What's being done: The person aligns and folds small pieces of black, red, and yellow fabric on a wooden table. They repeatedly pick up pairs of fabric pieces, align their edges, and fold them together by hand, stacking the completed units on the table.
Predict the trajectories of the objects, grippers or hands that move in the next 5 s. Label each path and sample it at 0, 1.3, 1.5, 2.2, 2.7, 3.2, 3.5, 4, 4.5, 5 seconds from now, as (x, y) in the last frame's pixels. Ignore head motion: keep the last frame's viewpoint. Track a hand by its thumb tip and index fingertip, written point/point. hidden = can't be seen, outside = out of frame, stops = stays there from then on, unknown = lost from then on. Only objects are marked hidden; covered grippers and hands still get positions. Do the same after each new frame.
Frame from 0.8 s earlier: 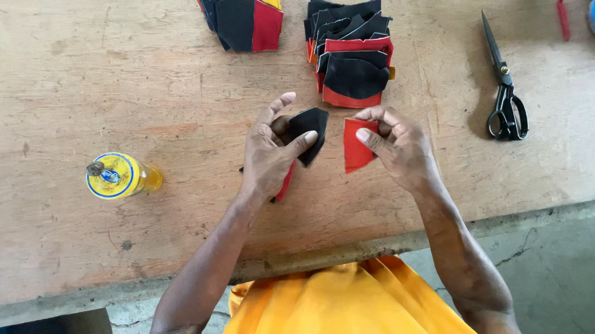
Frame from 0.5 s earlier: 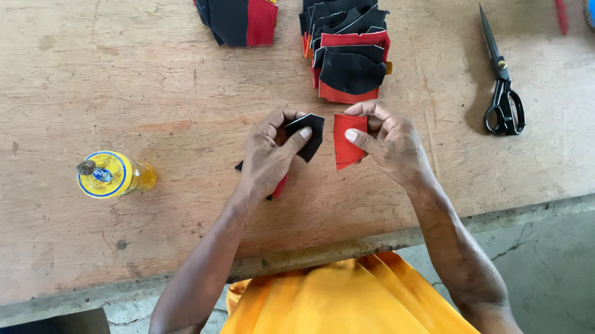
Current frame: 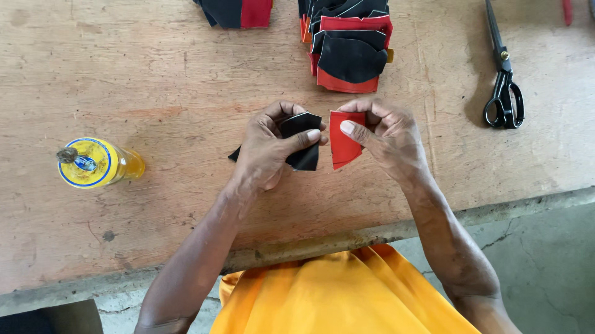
small black fabric piece: (302, 141) (304, 145) (304, 145) (307, 153) (306, 147) (304, 148) (304, 144) (305, 143) (307, 149) (333, 155)
small red fabric piece: (347, 138) (337, 142) (336, 143) (338, 149) (342, 144) (340, 145) (339, 139) (340, 138) (339, 141) (320, 125)
left hand: (315, 132)/(308, 115) (316, 129)/(316, 114) (316, 129)/(316, 115) (319, 132)/(319, 128) (317, 144)/(315, 113) (316, 140)/(314, 116) (320, 144)/(314, 115) (316, 142)/(311, 119) (322, 146)/(317, 123) (321, 143)/(318, 121)
right hand: (343, 127)/(341, 111) (333, 126)/(335, 116) (333, 126)/(335, 116) (330, 130)/(332, 125) (337, 139)/(337, 118) (335, 138)/(333, 117) (332, 134)/(338, 114) (332, 134)/(339, 112) (330, 133)/(340, 111) (341, 136)/(342, 109)

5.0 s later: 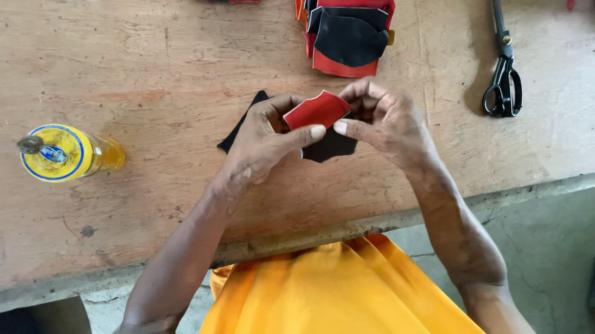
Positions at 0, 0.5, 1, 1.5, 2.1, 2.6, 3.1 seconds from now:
small black fabric piece: (329, 145) (343, 127) (340, 129) (337, 133) (336, 136) (335, 139) (332, 140)
small red fabric piece: (316, 112) (305, 125) (307, 125) (306, 126) (306, 130) (305, 131) (301, 132)
right hand: (338, 125)/(340, 95) (333, 128)/(336, 94) (330, 124)/(337, 84) (327, 130)/(336, 85) (327, 133)/(335, 88) (328, 137)/(333, 97) (324, 128)/(330, 91)

